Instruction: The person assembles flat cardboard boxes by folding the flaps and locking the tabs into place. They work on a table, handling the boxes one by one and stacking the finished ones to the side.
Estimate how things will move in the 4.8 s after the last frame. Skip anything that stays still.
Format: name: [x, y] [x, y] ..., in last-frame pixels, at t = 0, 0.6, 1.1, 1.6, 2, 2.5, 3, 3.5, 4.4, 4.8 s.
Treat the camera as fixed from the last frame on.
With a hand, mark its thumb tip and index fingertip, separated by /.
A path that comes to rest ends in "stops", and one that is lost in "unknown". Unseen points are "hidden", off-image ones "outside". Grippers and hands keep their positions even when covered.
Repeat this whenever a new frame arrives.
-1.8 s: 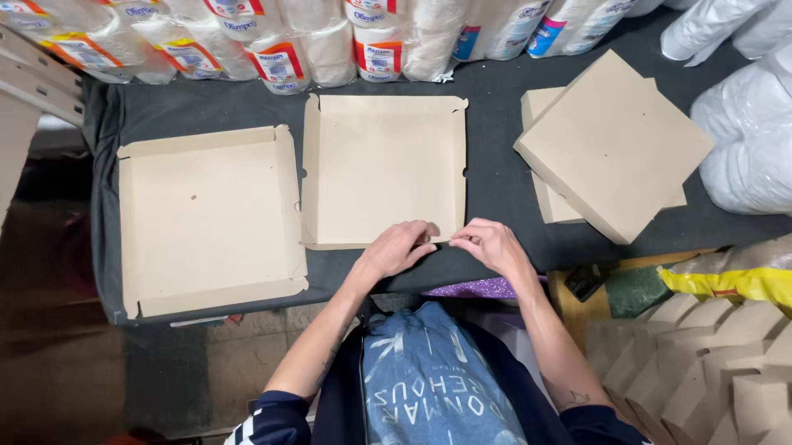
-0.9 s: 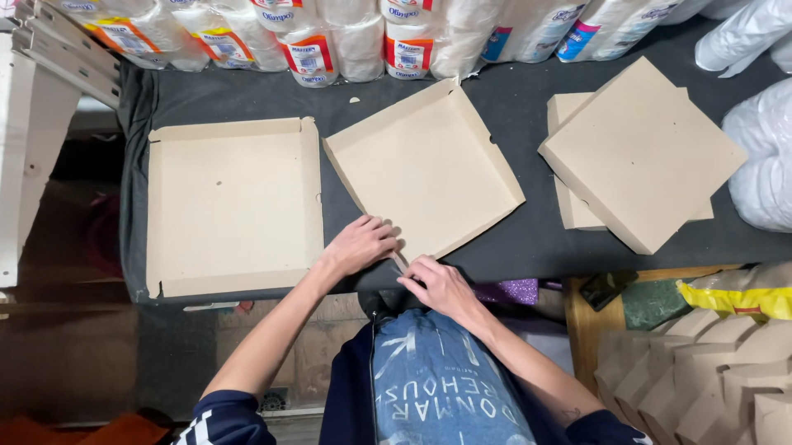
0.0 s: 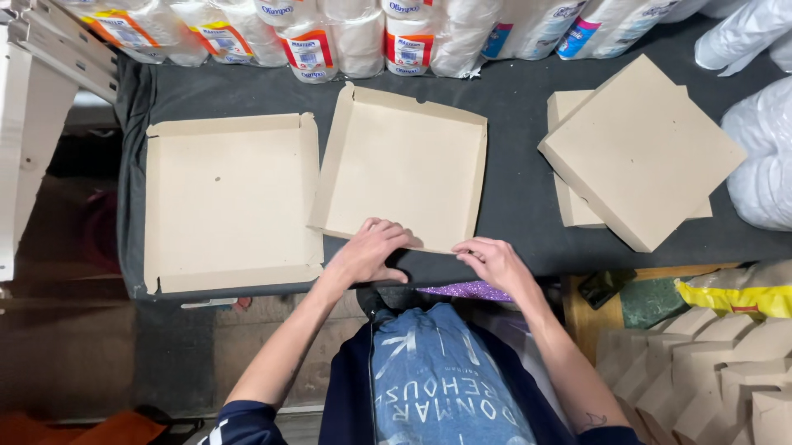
left hand: [407, 283]/[415, 248] [369, 233]/[373, 221] [423, 247]/[407, 241] [436, 247]/[434, 247] [436, 247]/[437, 251] [437, 247]/[436, 245] [333, 232]/[355, 225] [399, 251]/[386, 242] [420, 250]/[426, 244] [437, 257]/[434, 258]
right hand: [462, 257]/[454, 252] [495, 217]/[494, 193] [446, 266]/[449, 263] [462, 255]/[461, 250] [461, 256]/[462, 253] [451, 253]/[450, 252] [495, 228]/[493, 212] [411, 275]/[416, 273] [434, 255]/[436, 255] [481, 233]/[483, 227]

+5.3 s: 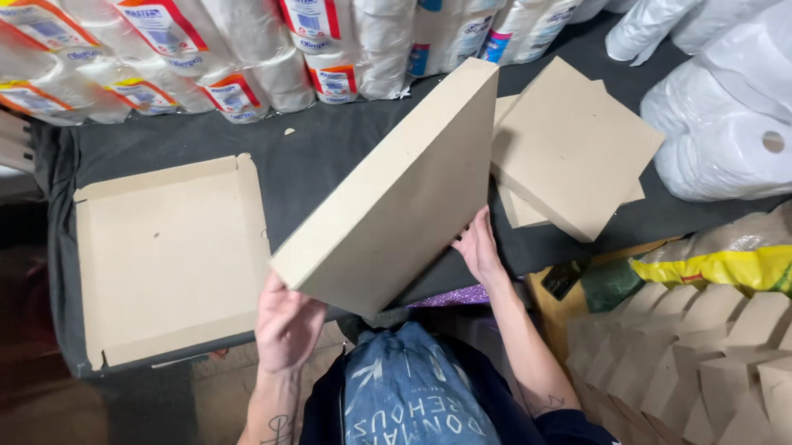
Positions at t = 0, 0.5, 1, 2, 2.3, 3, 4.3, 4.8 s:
brown cardboard box: [396, 192] [496, 175] [549, 144] [578, 133] stops
brown cardboard box: [173, 257] [173, 257] [173, 257] [173, 257] [173, 257] [182, 249] [319, 230] [369, 164]
left hand: [300, 295]/[302, 252] [403, 150]/[402, 131] [493, 82]/[477, 87] [255, 334]/[243, 322] [263, 329]/[253, 318] [253, 328]/[243, 322] [198, 280]/[211, 268] [255, 220]/[245, 207]
right hand: [486, 210]/[465, 194] [626, 196]/[642, 204] [658, 150]/[654, 171] [294, 299]/[279, 287] [272, 308]/[255, 288] [257, 326]/[247, 290] [368, 246]/[381, 203] [452, 190]/[457, 184]

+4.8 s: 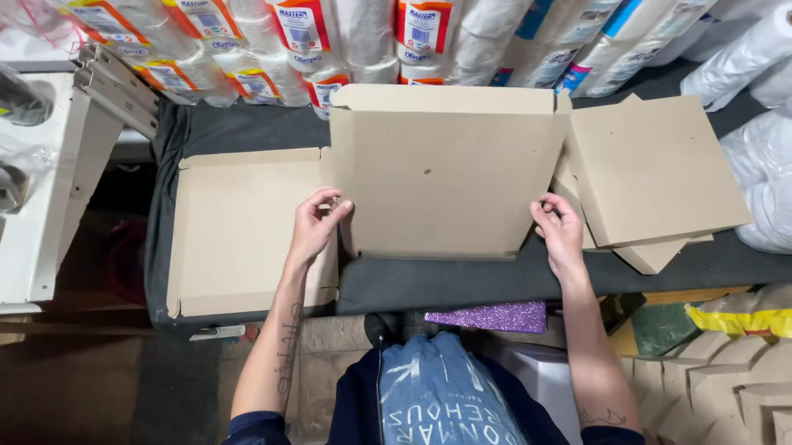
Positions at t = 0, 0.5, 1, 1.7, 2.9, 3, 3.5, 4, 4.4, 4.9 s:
brown cardboard box: [445, 173] [419, 245] [429, 215] [421, 209] [430, 199] [433, 201] [418, 198] [416, 195] [423, 197] [433, 201]
left hand: [351, 205]/[344, 192] [353, 232]/[368, 218] [369, 232]/[382, 218] [489, 264]/[489, 268] [401, 270]/[392, 262] [412, 274]/[398, 264] [446, 277]/[439, 281] [455, 273]/[457, 273] [440, 291]/[446, 268] [390, 263]/[387, 258]
right hand: [535, 203]/[538, 199] [515, 235]/[521, 215] [517, 241]/[516, 220] [515, 266]/[512, 262] [466, 282]/[464, 264] [442, 305]/[444, 284] [467, 292]/[470, 289] [473, 281]/[475, 279] [495, 274]/[490, 267] [434, 298]/[430, 278]

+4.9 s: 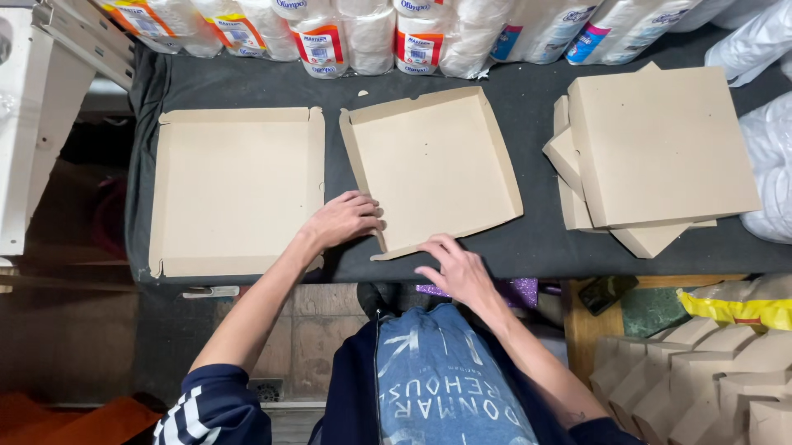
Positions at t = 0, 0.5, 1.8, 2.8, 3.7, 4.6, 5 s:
brown cardboard box: [431, 171] [407, 165] [428, 161] [400, 157] [462, 143] [679, 136] [673, 143]
left hand: [378, 233]/[376, 227] [421, 246]/[416, 246] [363, 229]/[368, 219] [427, 231]/[424, 239] [371, 234]/[388, 231] [589, 131]/[580, 121] [597, 135]/[576, 131]
right hand: [421, 270]/[418, 250] [442, 262]/[445, 258] [494, 226]/[506, 199] [449, 245]/[452, 239] [515, 192]/[509, 184] outside/[784, 152] [752, 152]/[770, 157]

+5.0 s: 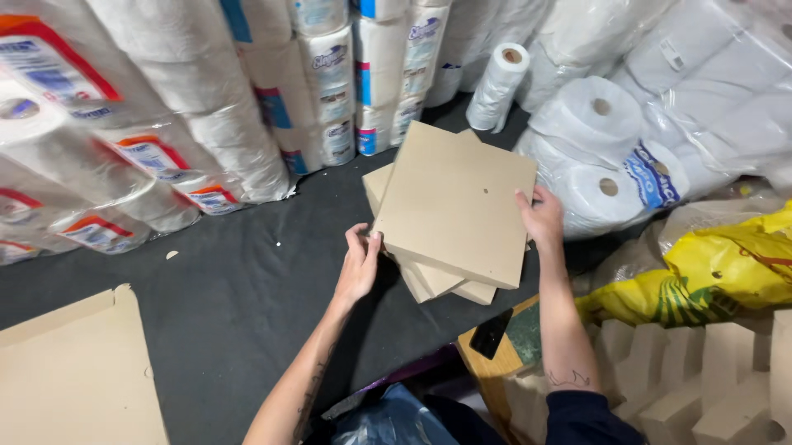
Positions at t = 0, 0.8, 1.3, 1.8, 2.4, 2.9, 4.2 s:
brown cardboard box: [455, 204] [480, 190] stops
brown cardboard box: [72, 377] [72, 377] [72, 377] [74, 392] [146, 371] [268, 304] [268, 303]
left hand: [376, 233]/[367, 228] outside outside outside outside [122, 402]/[109, 395] [320, 373]/[318, 369]
right hand: [513, 191]/[529, 187] [199, 442]/[180, 434] outside/[144, 444] [122, 439]/[151, 419] [147, 406]/[152, 357] [330, 307]/[336, 297] [345, 365]/[342, 361]

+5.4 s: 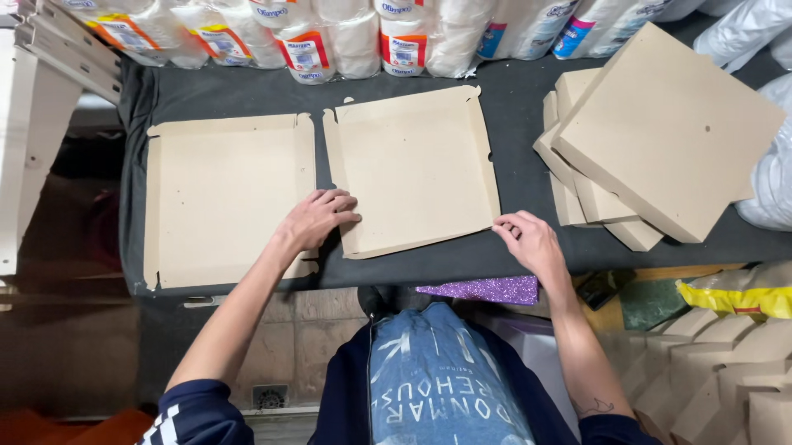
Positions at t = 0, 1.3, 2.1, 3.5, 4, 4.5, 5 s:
brown cardboard box: [412, 171] [391, 167] [391, 167] [398, 162] [392, 161] [407, 166] [405, 169]
left hand: [331, 228]/[353, 219] [425, 248]/[415, 250] [409, 271]/[409, 239] [423, 242]/[416, 248] [425, 239]/[423, 241] [325, 250]/[355, 217] [377, 240]/[367, 229]
right hand: [498, 230]/[495, 225] [445, 260]/[447, 257] [458, 243]/[454, 241] [443, 255]/[444, 252] [443, 251]/[443, 243] [482, 229]/[480, 212] [381, 282]/[388, 260]

